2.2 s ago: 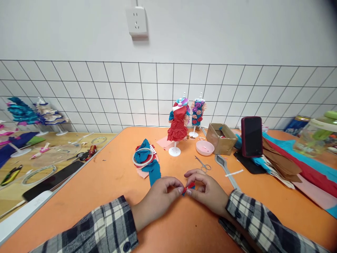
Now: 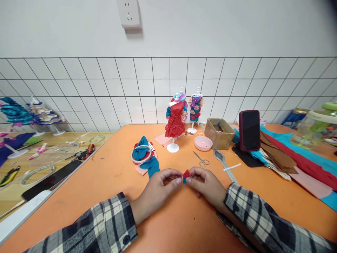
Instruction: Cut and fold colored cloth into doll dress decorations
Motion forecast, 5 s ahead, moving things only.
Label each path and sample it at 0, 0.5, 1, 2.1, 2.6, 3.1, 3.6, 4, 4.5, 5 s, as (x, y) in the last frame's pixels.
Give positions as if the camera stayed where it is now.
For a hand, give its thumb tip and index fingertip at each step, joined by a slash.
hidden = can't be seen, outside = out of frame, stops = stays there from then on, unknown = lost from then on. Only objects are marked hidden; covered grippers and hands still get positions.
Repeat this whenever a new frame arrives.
red and teal cloth bow: (185, 176) (188, 178) (189, 179) (183, 175) (181, 176) (184, 178) (179, 179) (179, 180) (181, 136) (173, 121)
left hand: (182, 181)/(183, 175) (182, 183)/(182, 184) (182, 184)/(182, 188) (182, 182)/(181, 183) (181, 183)/(180, 185) (185, 188)/(182, 184) (180, 186)/(176, 188) (179, 185)/(177, 186) (165, 150)/(167, 147) (178, 161)/(179, 153)
right hand: (185, 179)/(186, 180) (183, 185)/(184, 181) (182, 187)/(186, 185) (183, 182)/(184, 185) (185, 180)/(186, 182) (183, 177)/(182, 171) (180, 182)/(178, 176) (180, 177)/(182, 177) (186, 138)/(186, 140) (178, 118)/(185, 119)

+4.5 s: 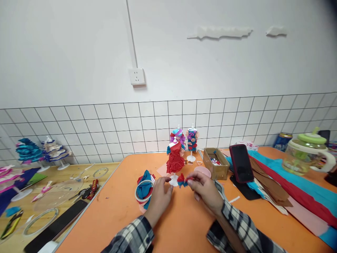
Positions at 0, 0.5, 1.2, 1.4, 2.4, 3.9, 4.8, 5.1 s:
red and teal cloth bow: (183, 181) (175, 165) (195, 197) (186, 179) (183, 180) stops
teal cloth piece: (155, 205) (155, 205) (155, 205) (155, 205) (154, 202) (169, 204) (189, 225) (189, 225)
small teal cloth scrap: hidden hidden hidden hidden hidden hidden (156, 216) (155, 206)
left hand: (169, 187)/(171, 184) (181, 198)/(182, 188) (182, 199)/(179, 191) (179, 200)/(177, 193) (143, 202)/(144, 196) (160, 224)/(164, 214) (144, 202)/(147, 200) (145, 202)/(148, 202)
right hand: (186, 183)/(187, 181) (179, 162)/(185, 161) (194, 188)/(195, 186) (191, 178)/(190, 180) (161, 209)/(158, 202) (176, 203)/(175, 201) (164, 214)/(160, 210) (159, 210)/(157, 204)

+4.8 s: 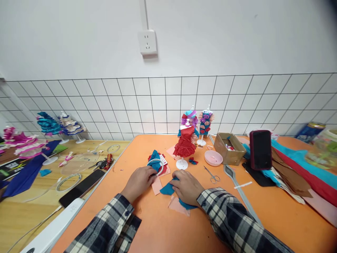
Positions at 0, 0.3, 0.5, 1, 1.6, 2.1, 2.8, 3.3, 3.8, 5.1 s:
white tape strip: (243, 185) (243, 185) (243, 185) (243, 185) (241, 185) (209, 189) hidden hidden (236, 182) (238, 184)
small teal cloth scrap: (168, 188) (167, 181) (169, 179) (177, 173) stops
left hand: (155, 176)/(158, 175) (157, 176)/(159, 177) (160, 180)/(162, 183) (158, 176)/(163, 173) (163, 181)/(170, 180) (197, 198)/(198, 182) (192, 198)/(194, 207) (185, 187)/(190, 186) (186, 191)/(191, 185) (180, 223)/(191, 182)
right hand: (174, 187)/(170, 184) (170, 184)/(167, 179) (174, 179)/(169, 171) (243, 178)/(235, 177) (248, 183)/(245, 181) (221, 185)/(215, 185) (197, 197)/(194, 195) (216, 180)/(210, 182) (239, 179)/(235, 176) (197, 195)/(193, 197)

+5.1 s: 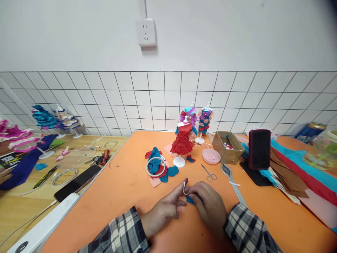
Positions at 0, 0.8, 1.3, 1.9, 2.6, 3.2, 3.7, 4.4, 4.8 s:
thin pink cloth strip: hidden hidden hidden hidden hidden hidden (182, 203) (166, 205) (167, 206)
left hand: (174, 221)/(187, 181) (185, 196)/(189, 197) (184, 197)/(188, 205) (187, 197)/(191, 203) (187, 193)/(188, 202) (184, 204)/(186, 209) (184, 201)/(185, 205) (174, 186)/(175, 187) (175, 188)/(174, 189)
right hand: (193, 193)/(188, 195) (193, 189)/(193, 193) (191, 197)/(184, 197) (194, 199)/(185, 195) (194, 198)/(188, 193) (190, 201)/(188, 202) (197, 191)/(198, 190) (215, 169)/(215, 169) (230, 145)/(231, 146)

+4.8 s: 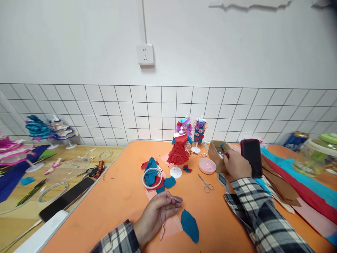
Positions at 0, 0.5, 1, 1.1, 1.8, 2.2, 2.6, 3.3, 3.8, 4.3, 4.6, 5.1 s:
thin pink cloth strip: (164, 221) (164, 221) (167, 222) (164, 222) (161, 231) (160, 235) (160, 239) hidden hidden hidden (160, 241) (161, 238)
left hand: (172, 200)/(171, 201) (171, 202)/(171, 202) (174, 208)/(173, 207) (174, 209)/(174, 207) (175, 210)/(184, 209) (172, 208)/(182, 194) (176, 214)/(186, 203) (178, 218)/(187, 212) (178, 220)/(187, 214) (183, 216)/(189, 212) (184, 213)/(181, 211) (181, 205)/(181, 208)
right hand: (225, 154)/(225, 155) (195, 193)/(193, 182) (187, 207)/(182, 206) (187, 207)/(182, 207) (188, 210)/(184, 199) (211, 189)/(206, 186) (233, 201)/(225, 199) (236, 205)/(230, 204) (231, 198)/(227, 200) (212, 203)/(208, 205) (186, 210)/(180, 207) (189, 209)/(179, 205)

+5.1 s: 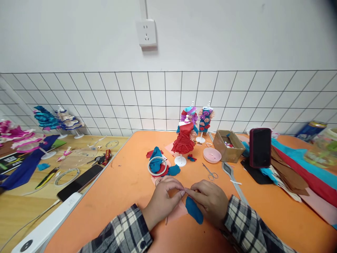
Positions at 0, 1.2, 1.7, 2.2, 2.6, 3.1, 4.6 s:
teal cloth piece: (194, 210) (194, 210) (193, 193) (193, 188) (192, 186) (193, 187) (194, 191)
pink cloth rectangle: (177, 212) (177, 212) (181, 211) (184, 211) (186, 211) stops
left hand: (186, 191)/(186, 193) (187, 206)/(187, 203) (192, 211)/(193, 206) (194, 200)/(193, 203) (193, 198)/(193, 202) (191, 196)/(191, 201) (191, 195)/(191, 199)
right hand: (194, 195)/(184, 191) (202, 197)/(201, 169) (202, 203)/(192, 179) (200, 199)/(191, 177) (198, 199)/(194, 171) (197, 197)/(190, 178) (197, 197)/(191, 176)

